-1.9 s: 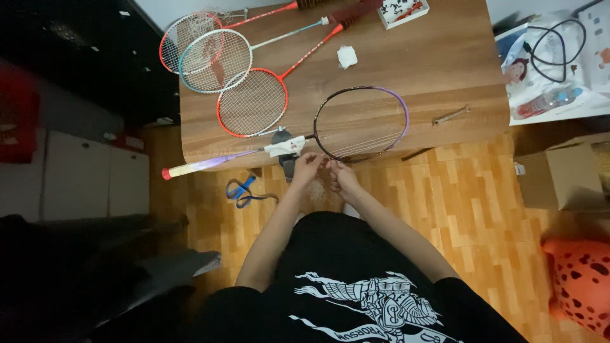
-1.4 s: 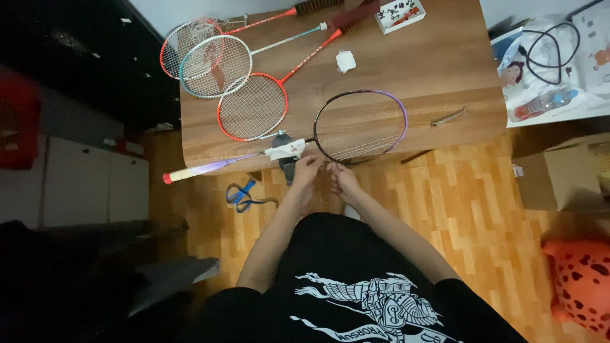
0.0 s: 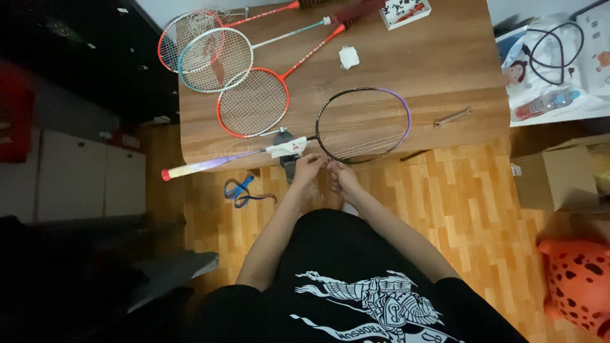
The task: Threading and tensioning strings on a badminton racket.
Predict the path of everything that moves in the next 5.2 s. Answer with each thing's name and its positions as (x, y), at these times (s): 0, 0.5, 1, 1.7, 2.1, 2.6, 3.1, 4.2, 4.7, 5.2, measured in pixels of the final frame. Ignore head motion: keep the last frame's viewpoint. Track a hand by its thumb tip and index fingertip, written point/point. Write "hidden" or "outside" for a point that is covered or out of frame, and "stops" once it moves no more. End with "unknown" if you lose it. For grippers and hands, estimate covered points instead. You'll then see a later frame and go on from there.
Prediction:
thin white racket string: (328, 161) (326, 160) (324, 164) (330, 163) (330, 158) (347, 146) (370, 135) (381, 130) stops
left hand: (326, 157)/(325, 157) (327, 156)/(325, 156) (325, 156)/(322, 155) (326, 155)/(324, 153) (328, 155)/(325, 153) (327, 156)/(324, 154) (373, 130)/(374, 121) (383, 124)/(382, 123) (384, 125)/(385, 123) (379, 124)/(379, 121)
right hand: (333, 161)/(329, 167) (332, 162)/(328, 167) (327, 169)/(326, 170) (334, 177)/(341, 178) (331, 152)/(334, 149) (384, 129)/(387, 126) (392, 125)/(396, 123) (394, 143)/(391, 128) (390, 136)/(389, 127) (393, 137)/(391, 128)

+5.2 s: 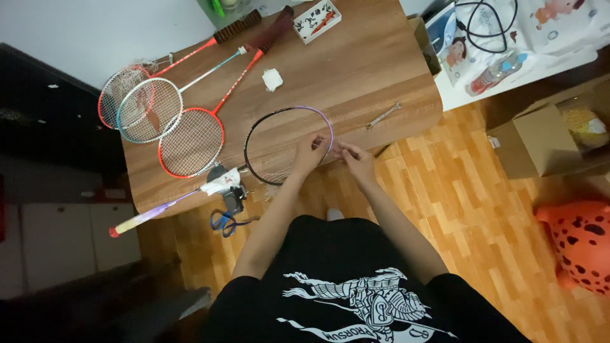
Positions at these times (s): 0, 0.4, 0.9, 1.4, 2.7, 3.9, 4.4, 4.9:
thin white racket string: (329, 146) (328, 145) (329, 144) (328, 144) (330, 144) (341, 144) (339, 155) (321, 168)
left hand: (327, 142)/(327, 139) (327, 142)/(327, 139) (326, 143)/(326, 138) (326, 143)/(326, 140) (329, 147)/(331, 143) (327, 152)/(327, 148) (321, 162)/(320, 160) (393, 187)/(397, 164)
right hand: (339, 154)/(336, 145) (340, 152)/(336, 144) (339, 153)/(334, 144) (337, 154)/(334, 146) (336, 153)/(333, 144) (436, 142)/(432, 151) (566, 218)/(571, 227) (500, 175)/(500, 175)

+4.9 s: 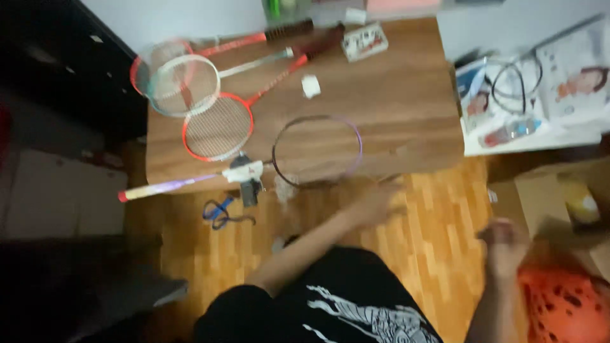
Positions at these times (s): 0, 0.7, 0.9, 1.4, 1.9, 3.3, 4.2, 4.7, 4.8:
thin white racket string: (334, 178) (320, 173) (319, 174) (319, 173) (322, 172) stops
left hand: (402, 211)/(410, 190) (386, 204)/(389, 205) (385, 205)/(388, 206) (290, 193)/(293, 187) (282, 184)/(276, 171) (371, 173)/(378, 174) (371, 230)/(374, 228) (289, 180)/(276, 173) (292, 178)/(284, 176)
right hand: (497, 225)/(498, 225) (400, 186)/(402, 191) (399, 177)/(402, 189) (376, 147)/(375, 148) (389, 157)/(389, 157) (429, 260)/(431, 263) (378, 183)/(380, 177) (383, 160)/(388, 160) (381, 160)/(387, 159)

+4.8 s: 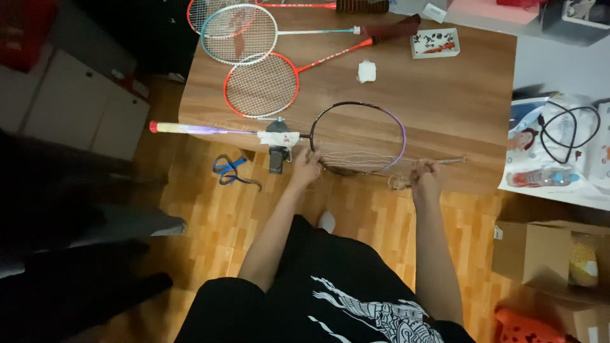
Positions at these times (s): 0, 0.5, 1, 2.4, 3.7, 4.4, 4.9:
left hand: (321, 154)/(313, 149) (292, 182)/(292, 179) (273, 205)/(271, 201) (303, 165)/(306, 169) (255, 198)/(255, 197) (316, 157)/(314, 155) (310, 164)/(311, 166)
right hand: (418, 163)/(425, 164) (419, 165)/(431, 165) (418, 164)/(428, 159) (409, 161)/(418, 168) (426, 162)/(433, 161) (410, 172)/(422, 174) (406, 170)/(417, 173)

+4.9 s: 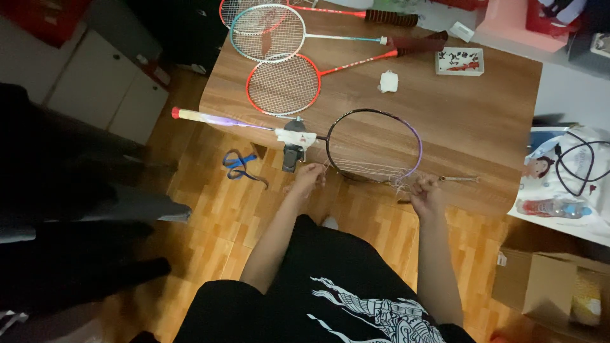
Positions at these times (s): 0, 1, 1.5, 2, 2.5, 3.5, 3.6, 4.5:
thin white racket string: (366, 171) (368, 167) (369, 165) (370, 165) (369, 168) (352, 160) (349, 159) (341, 159)
left hand: (323, 166)/(324, 168) (310, 174)/(315, 176) (321, 157)/(323, 151) (331, 156)/(328, 153) (326, 159)/(324, 152) (324, 158)/(322, 156) (323, 160)/(322, 158) (317, 161)/(318, 160)
right hand: (419, 182)/(430, 185) (433, 180)/(444, 184) (431, 178)/(440, 182) (429, 179)/(438, 182) (436, 176)/(435, 175) (340, 161)/(340, 160) (329, 163)/(332, 160) (318, 158)/(321, 157)

